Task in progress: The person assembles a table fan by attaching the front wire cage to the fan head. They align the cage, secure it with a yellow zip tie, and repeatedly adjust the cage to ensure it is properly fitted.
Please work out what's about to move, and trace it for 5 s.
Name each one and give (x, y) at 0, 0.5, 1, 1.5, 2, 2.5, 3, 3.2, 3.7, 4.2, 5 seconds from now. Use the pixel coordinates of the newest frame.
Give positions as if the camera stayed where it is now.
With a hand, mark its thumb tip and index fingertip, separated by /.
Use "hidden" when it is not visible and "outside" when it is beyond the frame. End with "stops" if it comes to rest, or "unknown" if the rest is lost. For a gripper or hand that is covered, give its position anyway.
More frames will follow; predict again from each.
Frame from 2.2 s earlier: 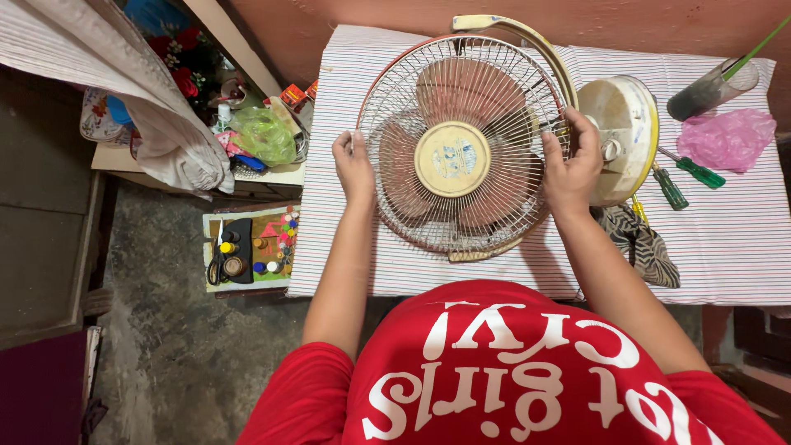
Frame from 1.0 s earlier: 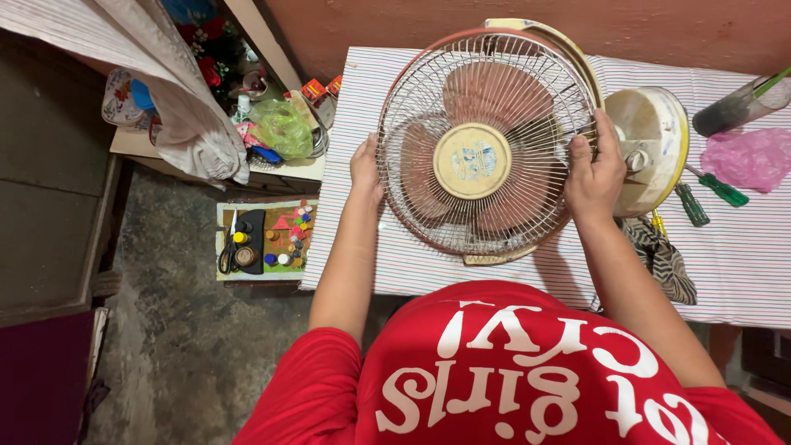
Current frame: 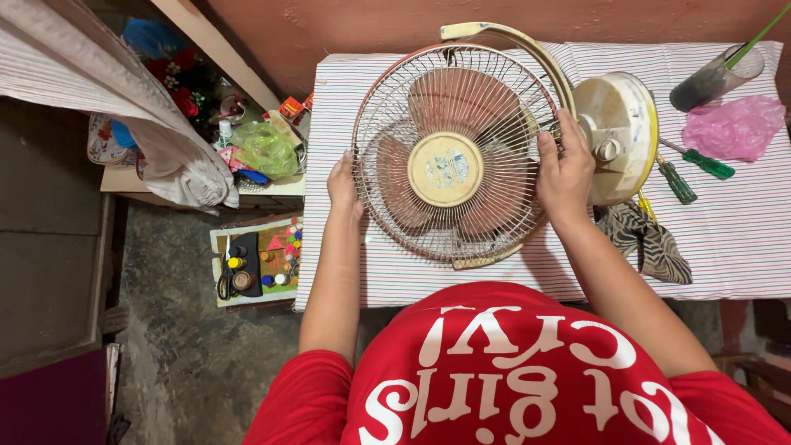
table fan: (494, 153) (494, 153) (494, 157) (496, 154) (493, 154) (495, 158) (490, 153) (491, 156) (486, 157) (468, 172) (462, 190)
front wire cage with cream hub: (445, 169) (443, 169) (444, 172) (444, 168) (442, 171) (444, 173) (436, 170) (437, 172) (432, 168) (412, 167) (412, 191)
left hand: (346, 153)/(359, 152) (344, 151)/(355, 149) (349, 143)/(358, 141) (347, 141)/(354, 138) (346, 144)/(352, 144) (348, 149)/(354, 144) (346, 186)/(357, 180) (349, 191)/(358, 184) (357, 208)/(366, 202) (369, 237)/(375, 223) (369, 246)/(372, 235)
right hand: (542, 132)/(563, 110) (545, 132)/(564, 113) (552, 90)/(546, 91) (550, 85)/(547, 77) (550, 89)/(546, 81) (551, 94)/(548, 87) (564, 128)/(561, 113) (562, 136)/(562, 116) (566, 151)/(568, 114) (525, 209)/(526, 190) (513, 202)/(518, 186)

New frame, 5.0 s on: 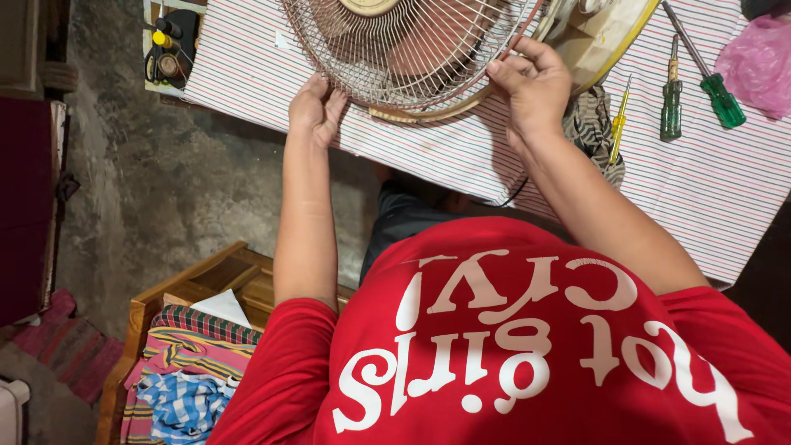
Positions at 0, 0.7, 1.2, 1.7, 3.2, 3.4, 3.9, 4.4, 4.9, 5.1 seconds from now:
table fan: (445, 31) (453, 4) outside outside outside outside outside outside outside outside
front wire cage with cream hub: (377, 12) outside outside (417, 1) outside outside outside outside outside outside
left hand: (320, 81)/(329, 68) (328, 79)/(337, 68) (309, 48)/(303, 32) outside outside outside outside outside outside outside
right hand: (493, 63)/(510, 41) (500, 65)/(515, 44) (519, 73)/(545, 43) (554, 42)/(571, 22) (574, 42)/(593, 22) (581, 39)/(600, 18) (583, 38)/(600, 16) (584, 42)/(601, 22) (582, 45)/(600, 24) (592, 36)/(612, 9)

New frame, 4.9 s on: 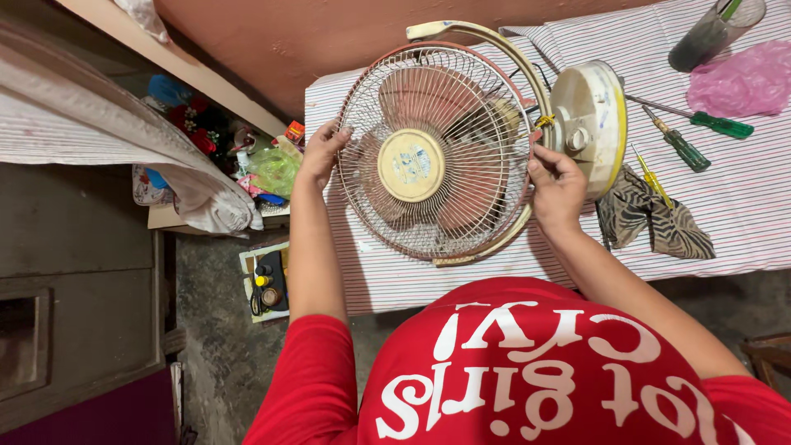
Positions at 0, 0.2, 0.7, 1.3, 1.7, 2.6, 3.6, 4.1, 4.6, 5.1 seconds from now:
table fan: (472, 148) (473, 146) (474, 138) (469, 132) (465, 128) (483, 138) (485, 141) (488, 139) (484, 129) (480, 128)
front wire cage with cream hub: (410, 164) (413, 160) (419, 133) (419, 125) (415, 115) (436, 134) (438, 151) (442, 153) (436, 131) (431, 118)
left hand: (347, 130)/(342, 120) (345, 126)/(347, 122) (347, 108)/(350, 121) (343, 112)/(344, 125) (343, 110)/(355, 116) (340, 150)/(360, 145) (352, 179)/(351, 174) (350, 168)/(359, 168) (346, 161)/(356, 155) (347, 164)/(353, 150)
right hand: (530, 161)/(533, 147) (532, 156)/(535, 139) (475, 168)/(542, 90) (475, 135)/(530, 65) (469, 120)/(522, 50) (495, 139)/(551, 76) (500, 147)/(548, 97) (500, 146)/(549, 104) (502, 119)/(544, 72) (498, 100)/(529, 62)

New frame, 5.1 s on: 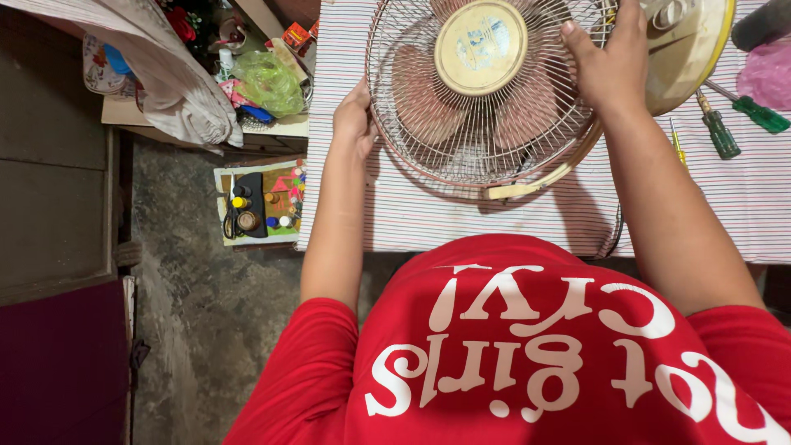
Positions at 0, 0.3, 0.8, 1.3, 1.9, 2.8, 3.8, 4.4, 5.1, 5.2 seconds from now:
front wire cage with cream hub: (480, 47) (479, 48) (484, 48) (476, 44) (475, 45) (485, 52) (482, 60) (482, 66) (476, 50) (475, 54)
left hand: (366, 90)/(375, 75) (376, 129)/(388, 122) (399, 153)/(401, 144) (403, 151)/(400, 140) (403, 156)/(399, 143) (400, 157)/(396, 142) (402, 160)/(403, 146) (402, 161)/(404, 146) stops
right hand: (570, 34)/outside (568, 31)/outside (576, 30)/(602, 20) (509, 41)/(532, 27) (484, 131)/(506, 83) (518, 183)/(480, 118) (499, 183)/(468, 139) (498, 184)/(466, 145) (636, 30)/(642, 14) (640, 44)/(635, 37)

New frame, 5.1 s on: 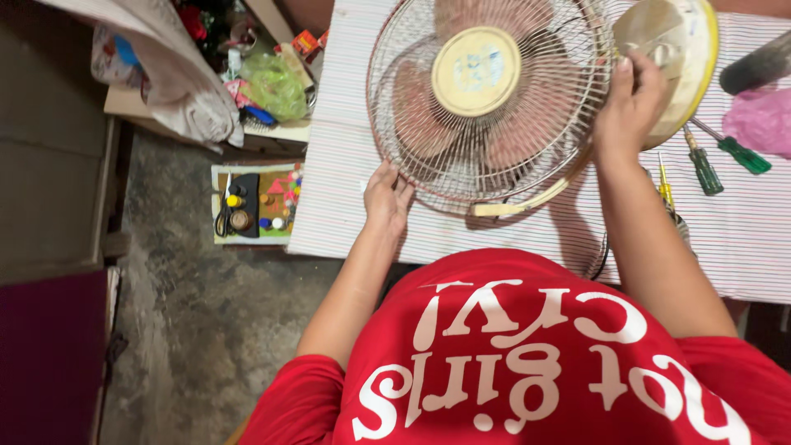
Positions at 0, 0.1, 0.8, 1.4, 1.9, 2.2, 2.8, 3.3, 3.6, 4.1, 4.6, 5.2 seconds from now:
table fan: (529, 84) (533, 90) (529, 105) (533, 102) (535, 96) (540, 97) (540, 105) (540, 110) (540, 108) (536, 114) (541, 95) (549, 94)
front wire cage with cream hub: (476, 70) (475, 74) (468, 102) (476, 102) (481, 103) (486, 110) (486, 121) (484, 125) (482, 130) (478, 131) (480, 129) (489, 129)
left hand: (393, 168)/(396, 154) (392, 169)/(395, 155) (368, 131)/(379, 128) (368, 91)/(378, 89) (375, 73)/(382, 66) (380, 75)/(385, 69) (382, 71)/(378, 79) (375, 70)/(386, 65) (383, 55)/(382, 64) (391, 48)/(392, 47) (401, 27)/(406, 24) (422, 16)/(420, 24)
right hand: (626, 63)/(633, 49) (630, 77)/(626, 70) (623, 87)/(615, 84) (628, 79)/(623, 76) (627, 85)/(626, 83) (628, 89)/(628, 87) (625, 92)/(628, 89) (624, 92)/(630, 88) (623, 94)/(628, 89) (618, 97)/(625, 91) (619, 94)/(627, 88) (628, 89)/(636, 82)

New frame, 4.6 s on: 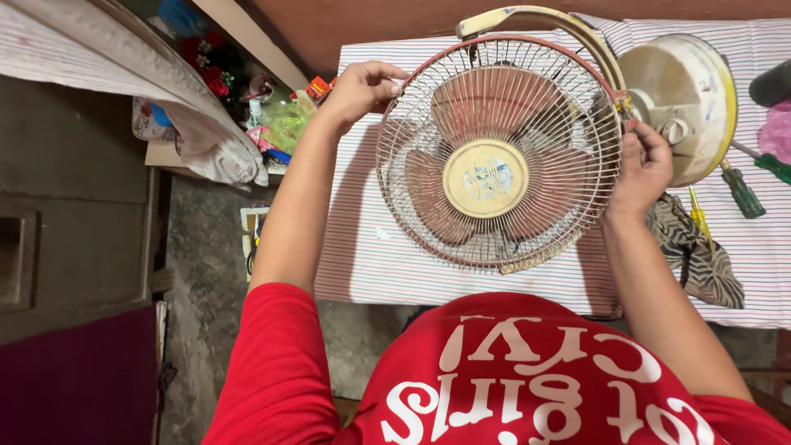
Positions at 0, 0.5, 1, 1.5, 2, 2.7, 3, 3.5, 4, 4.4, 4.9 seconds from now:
table fan: (544, 142) (552, 141) (545, 142) (539, 140) (546, 147) (556, 140) (564, 137) (549, 78) (527, 112) (549, 147) (546, 127)
front wire cage with cream hub: (484, 178) (494, 177) (489, 184) (476, 181) (478, 182) (493, 162) (502, 153) (564, 68) (552, 109) (574, 152) (560, 137)
left hand: (397, 87)/(402, 84) (418, 73)/(417, 79) (430, 62)/(421, 75) (426, 62)/(432, 61) (423, 61)/(426, 61) (396, 187)/(406, 174) (421, 183)/(408, 160) (464, 36)/outside (556, 38)/outside (556, 67)/outside (554, 18)/outside
right hand: (628, 135)/(637, 126) (637, 131)/(646, 121) (628, 136)/(639, 126) (617, 136)/(630, 127) (634, 169)/(649, 157) (587, 132)/(650, 80) (589, 118)/(620, 81) (665, 81)/(641, 69) (580, 148)/(556, 132) (595, 148)/(619, 132) (614, 108)/(691, 19)

